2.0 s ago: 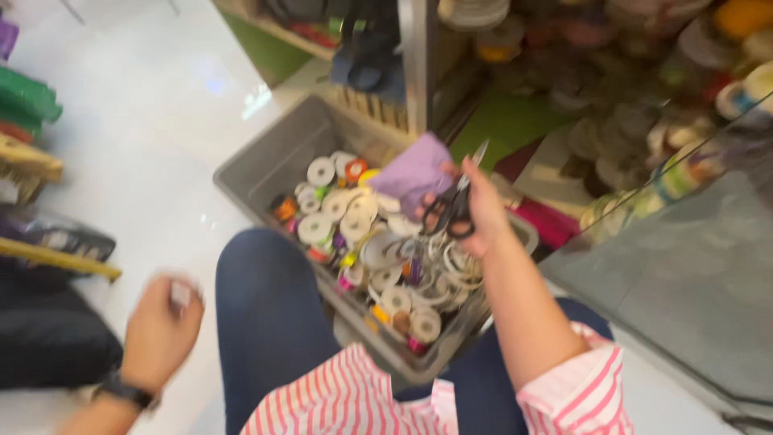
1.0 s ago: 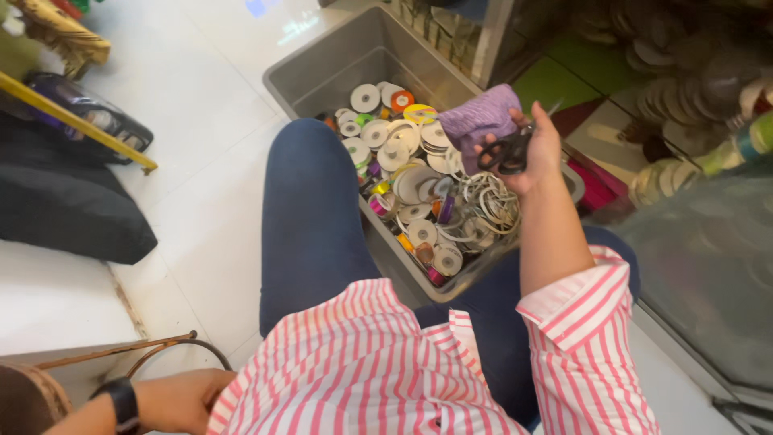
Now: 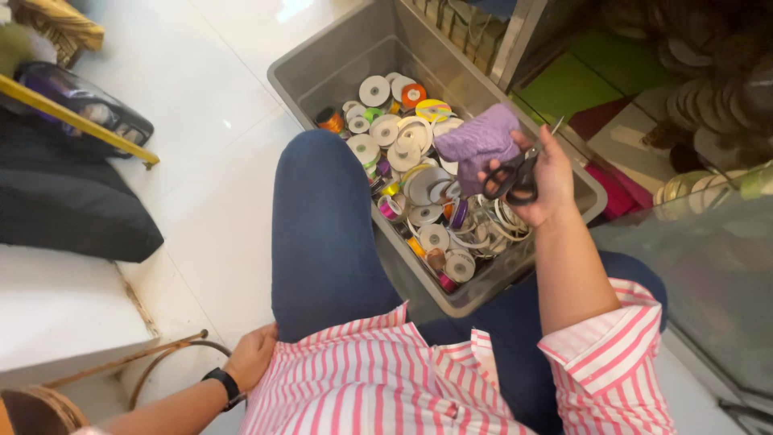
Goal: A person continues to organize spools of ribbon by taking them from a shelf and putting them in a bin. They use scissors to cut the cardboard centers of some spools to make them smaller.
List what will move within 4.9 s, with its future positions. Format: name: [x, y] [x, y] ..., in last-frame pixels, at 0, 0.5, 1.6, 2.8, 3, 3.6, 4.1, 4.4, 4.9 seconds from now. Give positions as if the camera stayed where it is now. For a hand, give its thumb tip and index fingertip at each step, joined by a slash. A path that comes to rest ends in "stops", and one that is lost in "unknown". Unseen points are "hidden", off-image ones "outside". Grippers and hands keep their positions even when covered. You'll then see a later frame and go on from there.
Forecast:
black-handled scissors: [519, 172] [518, 164] [522, 141] [401, 34] [400, 31] [446, 28] [398, 35] [414, 52] [417, 49]
purple cloth: [479, 144] [477, 137] [497, 102] [445, 38] [443, 37] [479, 45] [448, 53] [469, 85] [465, 75]
pink ribbon spool: hidden hidden hidden hidden hidden [482, 135] [497, 117] [576, 45] outside
left hand: [280, 331]/[297, 335] [272, 331]/[268, 328] [482, 162]/[494, 151] [435, 36]/[413, 16] [435, 40]/[409, 24] [470, 71]/[460, 38] [434, 62]/[414, 47] [460, 85]/[444, 79] [452, 75]/[438, 71]
right hand: [542, 134]/[515, 143] [538, 128]/[511, 137] [541, 140]/[518, 122] [377, 191]/[391, 213] [382, 198]/[391, 201] [480, 148]/[507, 129] [498, 135]/[520, 107] [581, 66]/[611, 46] outside

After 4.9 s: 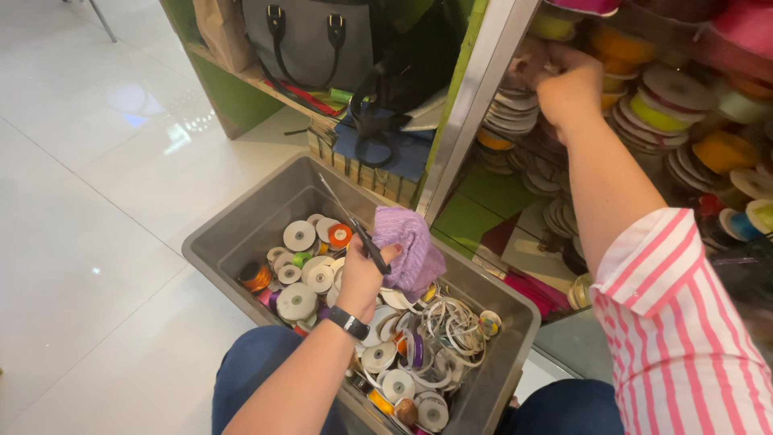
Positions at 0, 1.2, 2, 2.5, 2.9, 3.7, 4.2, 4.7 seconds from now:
black-handled scissors: [361, 233] [346, 229] [386, 249] [387, 247] [376, 245] [389, 262] [382, 252] [379, 252]
purple cloth: [408, 248] [397, 239] [453, 275] [467, 388] [427, 420] [444, 314] [471, 297] [476, 299]
purple ribbon spool with white sides: [415, 350] [415, 350] [415, 350] [415, 350] [416, 345] [431, 270] stops
left hand: [400, 254]/[383, 248] [388, 245]/[370, 235] [423, 266]/[422, 270] [421, 272]/[409, 256] [412, 265]/[398, 255] [427, 284]/[415, 261] [429, 279]/[413, 263] [422, 274]/[406, 263]
right hand: [526, 71]/[538, 51] [516, 194]/[535, 148] [471, 318]/[468, 269] [481, 381]/[453, 377] [414, 383]/[399, 354] [447, 317]/[450, 290] [490, 277]/[519, 260] [461, 303]/[481, 280]

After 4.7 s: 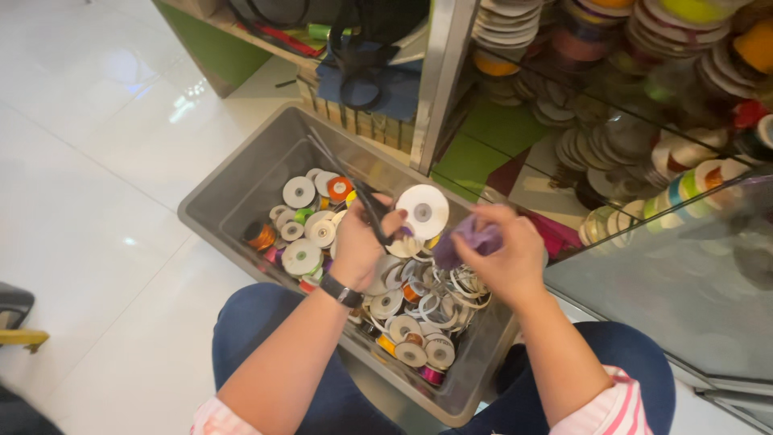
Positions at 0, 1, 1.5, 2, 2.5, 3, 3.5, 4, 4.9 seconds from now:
black-handled scissors: [362, 199] [386, 204] [378, 200] [369, 198] [368, 197] [367, 195] [363, 194] [364, 194] [332, 179]
purple cloth: [466, 242] [440, 247] [433, 236] [427, 230] [427, 229] [425, 226] [424, 224] [423, 224] [402, 203]
purple ribbon spool with white sides: [422, 213] [569, 154] outside outside outside outside outside outside hidden
left hand: [409, 219]/[394, 209] [429, 244]/[411, 222] [420, 234]/[404, 219] [415, 232]/[400, 216] [414, 230]/[399, 212] [413, 230]/[398, 212] [411, 228]/[395, 210] [411, 227]/[396, 210] [390, 212]/[376, 202]
right hand: [453, 247]/[472, 221] [586, 175]/[556, 177] outside outside outside outside outside [518, 9]/outside [545, 42]/outside

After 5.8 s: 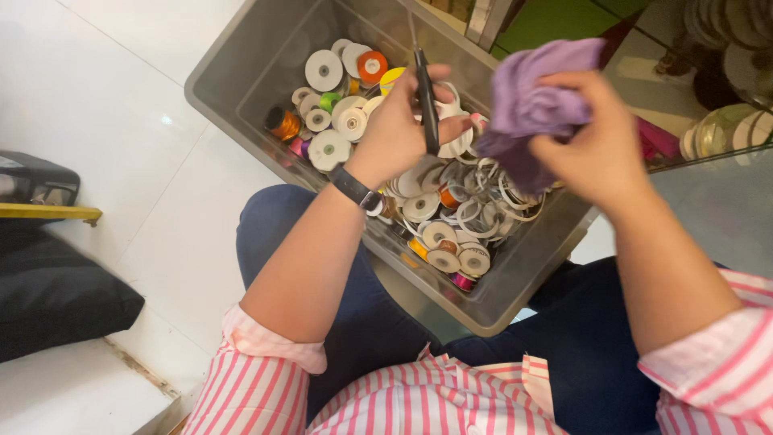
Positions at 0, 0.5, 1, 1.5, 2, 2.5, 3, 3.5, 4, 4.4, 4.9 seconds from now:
black-handled scissors: [424, 85] [452, 202] [466, 258] [461, 252] stops
purple cloth: [537, 106] [622, 96] [632, 99] [647, 98] [627, 142] [589, 145] [542, 107] [492, 176] [524, 140] [505, 172] [512, 188]
lime green ribbon spool: [329, 150] [329, 150] [329, 150] [329, 150] [329, 143] [356, 95] [491, 83] [507, 112] [457, 73] [460, 97] outside
left hand: [473, 131]/[451, 84] [453, 248]/[448, 247] [454, 283]/[448, 269] [410, 160]/[422, 156] [331, 142]/[303, 164] [371, 101]/[331, 84] [500, 103]/[489, 83] [510, 108]/[497, 57] [456, 53]/[472, 50] [484, 95]/[455, 84] [621, 16]/outside
right hand: [547, 147]/[548, 96] [624, 126]/[654, 71] [636, 140]/[677, 99] [673, 127]/[704, 108] [687, 124]/[706, 120] [625, 125]/[654, 98] [492, 164]/[495, 101] [569, 107]/[517, 90] [563, 122]/[570, 71] [518, 218]/[461, 183] [520, 227]/[485, 207]

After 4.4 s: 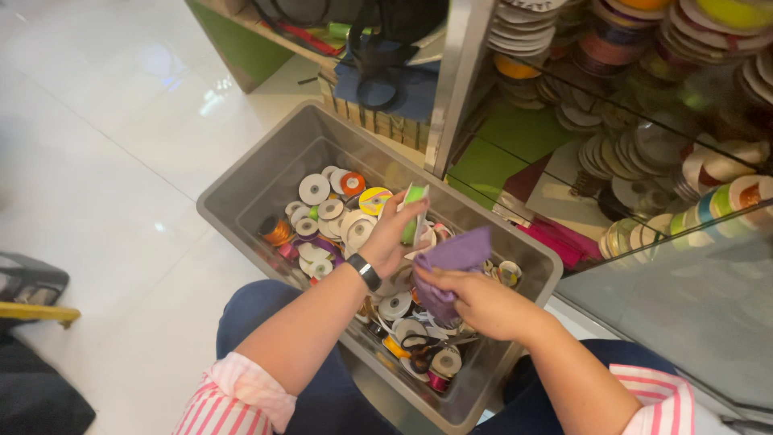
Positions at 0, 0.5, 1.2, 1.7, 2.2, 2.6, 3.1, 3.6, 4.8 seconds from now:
purple cloth: [451, 268] [463, 284] [481, 246] [402, 189] [352, 207] [373, 182] [487, 237] [531, 227] [505, 228]
lime green ribbon spool: [414, 213] [517, 127] [492, 101] stops
left hand: [430, 212]/[413, 204] [523, 163]/[531, 122] [510, 228]/[513, 193] [405, 197]/[402, 159] [353, 169]/[341, 155] [376, 181]/[372, 168] [404, 206]/[401, 186] [341, 217]/[336, 216] [401, 250]/[397, 237]
right hand: [464, 305]/[417, 277] [473, 318]/[443, 301] [515, 253]/[495, 237] [493, 220]/[494, 214] [483, 231]/[484, 220] [470, 241]/[471, 219] [495, 251]/[520, 197] [538, 242]/[574, 191] [515, 244]/[540, 193]

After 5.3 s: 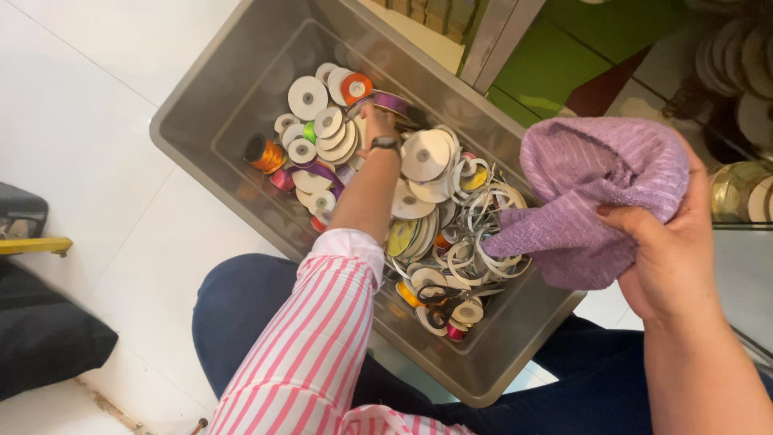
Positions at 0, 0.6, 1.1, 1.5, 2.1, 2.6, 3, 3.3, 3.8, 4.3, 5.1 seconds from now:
purple cloth: [592, 193] [621, 189] [545, 225] [548, 297] [552, 292] [539, 280] [556, 290] [559, 286] [565, 300] [562, 281] [577, 273]
large olive green ribbon spool: hidden [406, 145] [509, 174] [537, 162] [509, 221] [517, 181] [520, 200] [545, 188] [532, 207] [554, 199] [559, 201]
left hand: [367, 154]/[389, 139] [424, 137]/[394, 118] [496, 191]/[460, 172] [508, 210]/[478, 139] [506, 263]/[520, 187] [504, 220]/[497, 167] [507, 239]/[516, 171] [508, 228]/[503, 149] [511, 234]/[529, 183] [515, 242]/[508, 170] [521, 230]/[555, 210]
right hand: [603, 224]/[664, 143] [613, 207]/[700, 136] [555, 213]/[573, 160] [541, 237]/[541, 219] [520, 271]/[575, 177] [539, 240]/[615, 158] [556, 235]/[573, 203] [574, 234]/[641, 190] [565, 240]/[573, 230] [585, 242]/[648, 223] [593, 229]/[621, 223]

